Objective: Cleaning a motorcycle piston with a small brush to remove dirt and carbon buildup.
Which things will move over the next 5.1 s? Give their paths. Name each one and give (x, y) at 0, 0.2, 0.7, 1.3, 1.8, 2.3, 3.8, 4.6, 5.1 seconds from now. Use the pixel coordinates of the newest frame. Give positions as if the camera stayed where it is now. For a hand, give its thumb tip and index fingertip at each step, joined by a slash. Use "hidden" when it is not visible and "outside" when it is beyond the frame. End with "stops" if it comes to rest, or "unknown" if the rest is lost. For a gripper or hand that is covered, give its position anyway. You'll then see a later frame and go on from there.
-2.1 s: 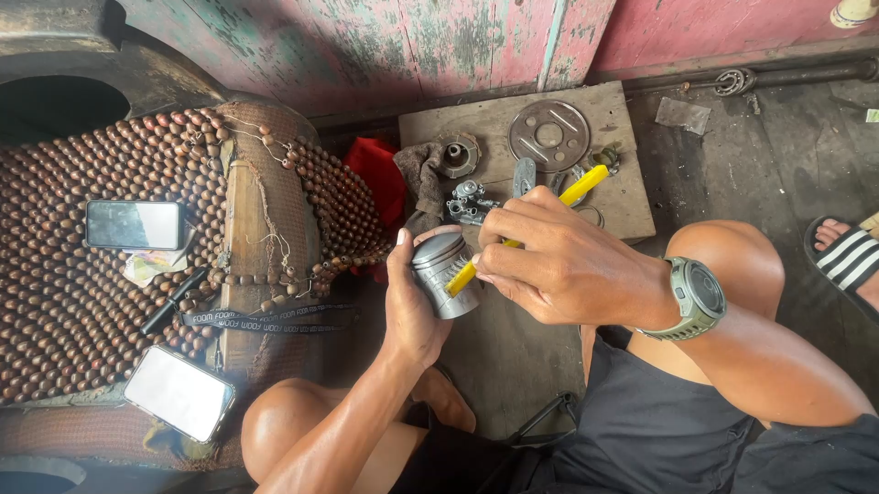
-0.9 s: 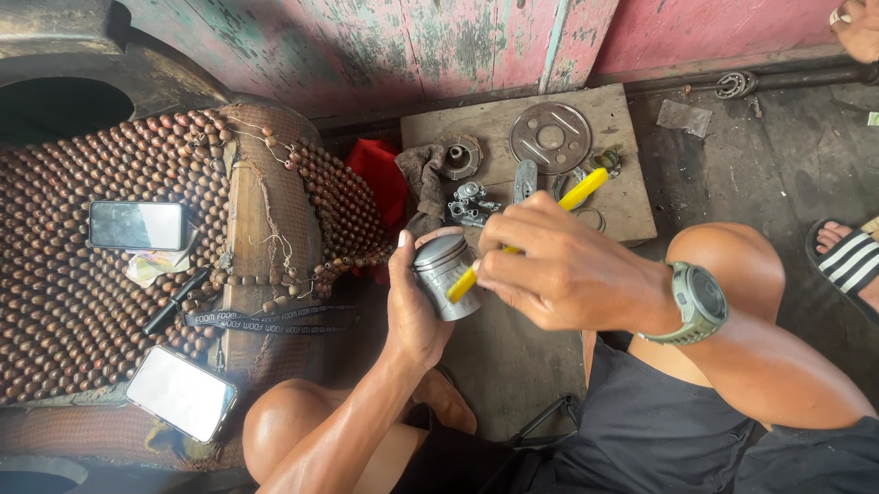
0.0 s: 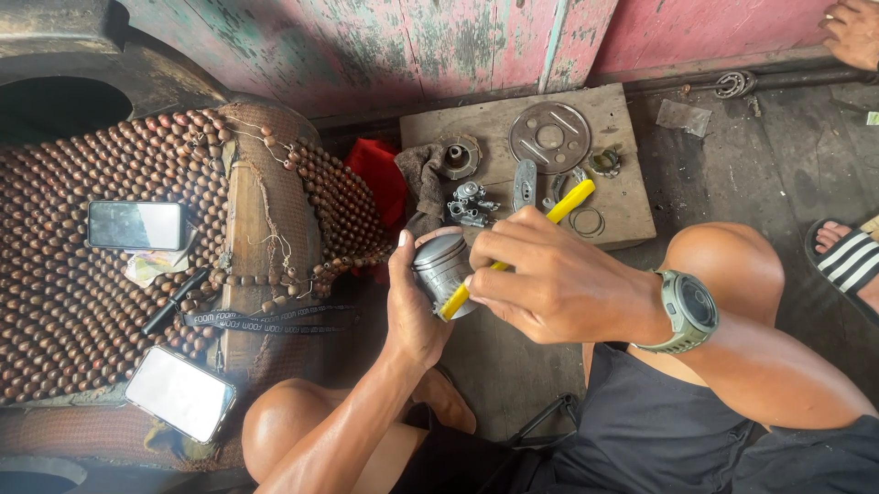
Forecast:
small yellow-handled brush: (515, 250) (527, 232) (524, 238) (524, 238) (519, 246) (534, 215) (525, 238) (537, 218) (523, 246)
right hand: (474, 288)/(473, 296) (484, 267)/(483, 275) (480, 275)/(478, 281) (481, 275)/(480, 283) (476, 288)/(477, 298) (486, 253)/(503, 263) (480, 278)/(487, 290) (490, 253)/(499, 262) (480, 286)/(480, 296)

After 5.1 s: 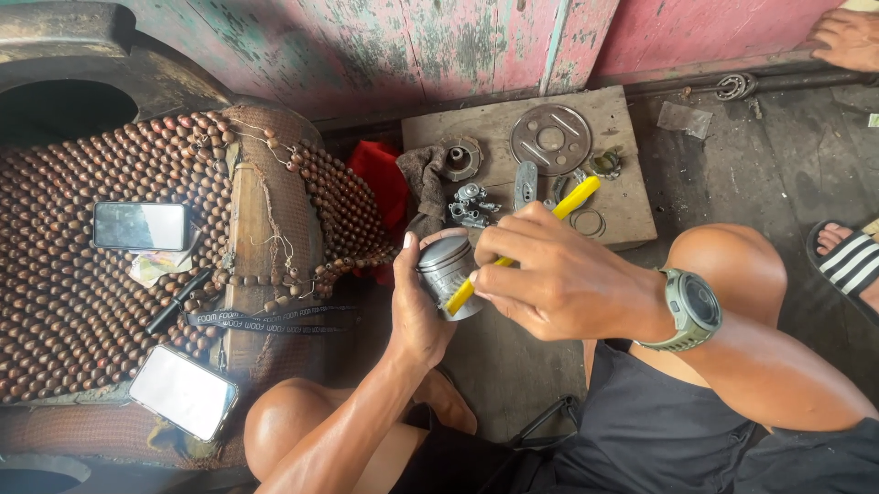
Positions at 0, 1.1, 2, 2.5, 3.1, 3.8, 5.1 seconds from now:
small yellow-handled brush: (522, 246) (516, 251) (538, 221) (525, 242) (536, 227) (542, 223) (528, 252)
right hand: (480, 285)/(479, 295) (478, 285)/(478, 298) (491, 257)/(500, 266) (484, 279)/(478, 292) (492, 260)/(491, 271) (496, 256)/(495, 267) (491, 289)/(485, 300)

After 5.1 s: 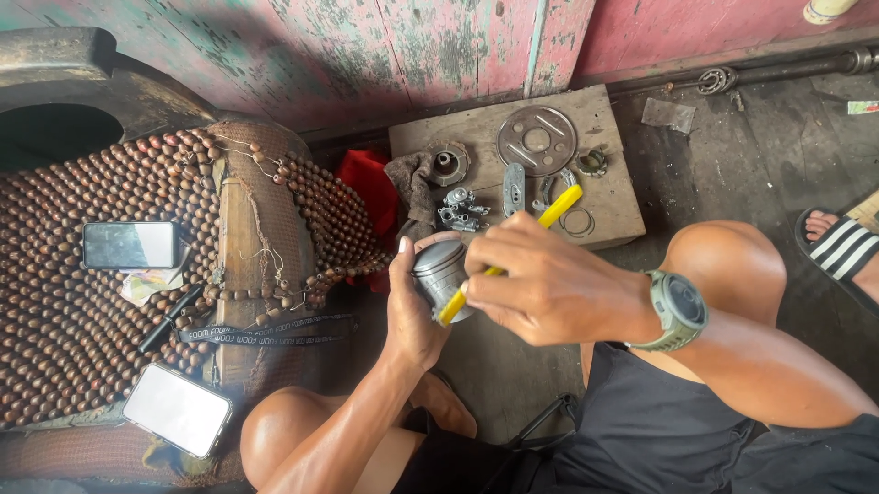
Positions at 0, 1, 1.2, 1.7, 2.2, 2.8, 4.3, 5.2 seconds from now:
small yellow-handled brush: (508, 255) (516, 232) (497, 262) (521, 227) (501, 260) (521, 226) (525, 233) (514, 253)
left hand: (402, 240)/(457, 227) (377, 239)/(434, 226) (381, 240)/(435, 227) (378, 237)/(435, 224) (384, 241)/(441, 229) (387, 241)/(442, 229) (392, 242)/(448, 231) (399, 247)/(451, 234)
right hand: (473, 294)/(468, 304) (479, 267)/(478, 277) (464, 302)/(461, 312) (479, 263)/(495, 270) (463, 300)/(479, 310) (479, 263)/(493, 270) (485, 273)/(482, 283) (476, 292)/(472, 305)

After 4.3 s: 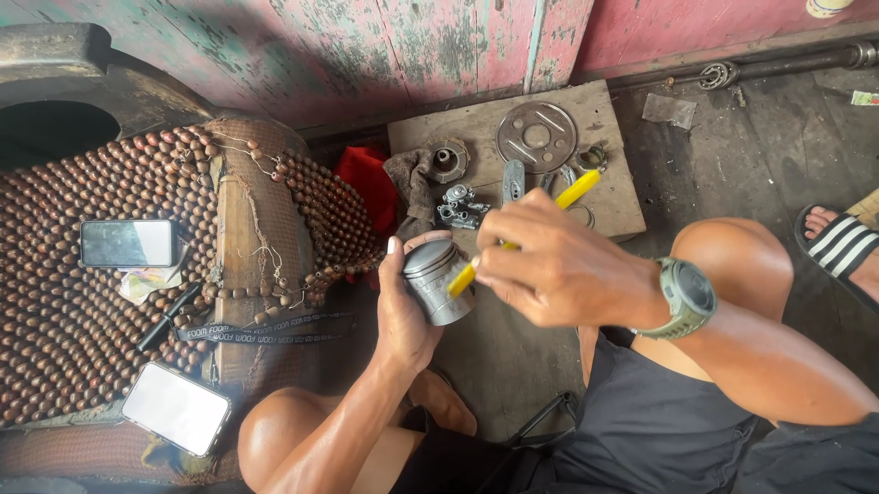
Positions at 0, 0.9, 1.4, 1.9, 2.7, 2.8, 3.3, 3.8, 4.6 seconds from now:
small yellow-handled brush: (523, 232) (512, 252) (526, 229) (518, 239) (516, 246) (519, 242) (527, 227) (515, 251) (517, 243)
right hand: (483, 271)/(480, 282) (474, 291)/(470, 304) (482, 263)/(484, 273) (480, 277)/(475, 288) (478, 285)/(476, 297) (481, 280)/(477, 296) (486, 264)/(488, 274) (478, 289)/(479, 298) (479, 282)/(478, 292)

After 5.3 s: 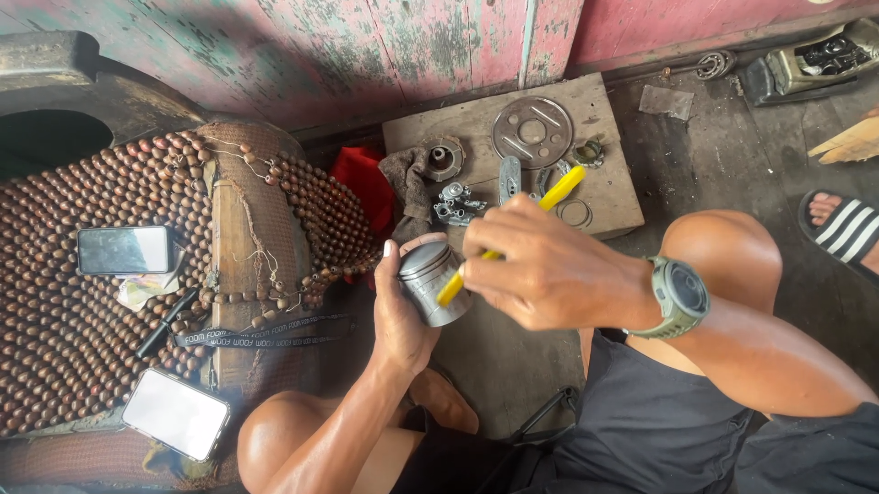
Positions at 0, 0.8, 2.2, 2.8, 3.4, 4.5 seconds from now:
small yellow-handled brush: (511, 235) (514, 225) (495, 258) (514, 222) (495, 257) (499, 254)
right hand: (470, 278)/(470, 288) (472, 265)/(474, 272) (460, 297)/(457, 307) (472, 263)/(471, 271) (461, 296)/(456, 307) (462, 294)/(466, 302)

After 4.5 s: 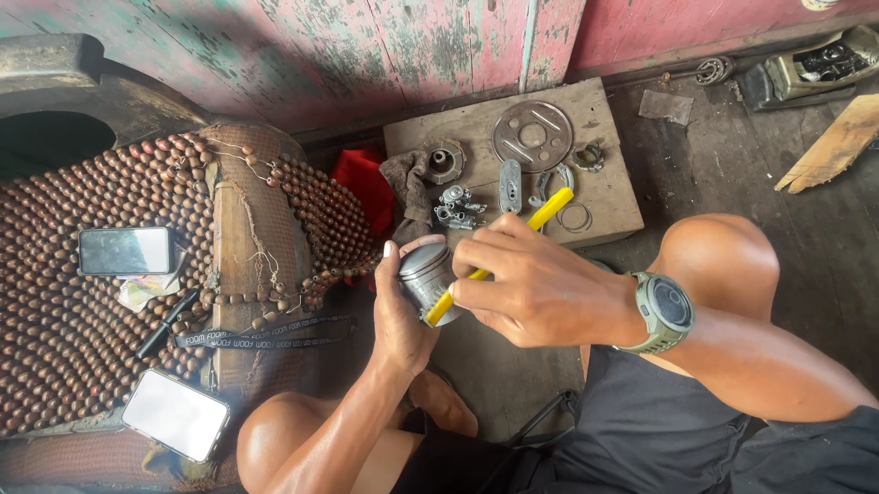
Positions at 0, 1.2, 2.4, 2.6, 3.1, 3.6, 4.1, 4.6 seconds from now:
silver metal piston: (431, 283) (430, 283) (430, 284) (431, 282) (433, 286) (451, 284) (448, 285) (444, 287)
small yellow-handled brush: (499, 257) (500, 244) (515, 226) (497, 259) (509, 237) (537, 242) (517, 263) (522, 241)
left hand: (386, 246)/(438, 233) (383, 248)/(437, 234) (383, 244)/(437, 232) (388, 248)/(440, 234) (389, 249)/(441, 237) (410, 247)/(462, 238) (410, 249)/(460, 242) (401, 250)/(451, 239)
right hand: (461, 295)/(465, 304) (458, 285)/(461, 292) (471, 262)/(473, 271) (461, 296)/(463, 305) (467, 274)/(465, 285) (491, 278)/(492, 285) (482, 301)/(483, 308) (481, 278)/(486, 286)

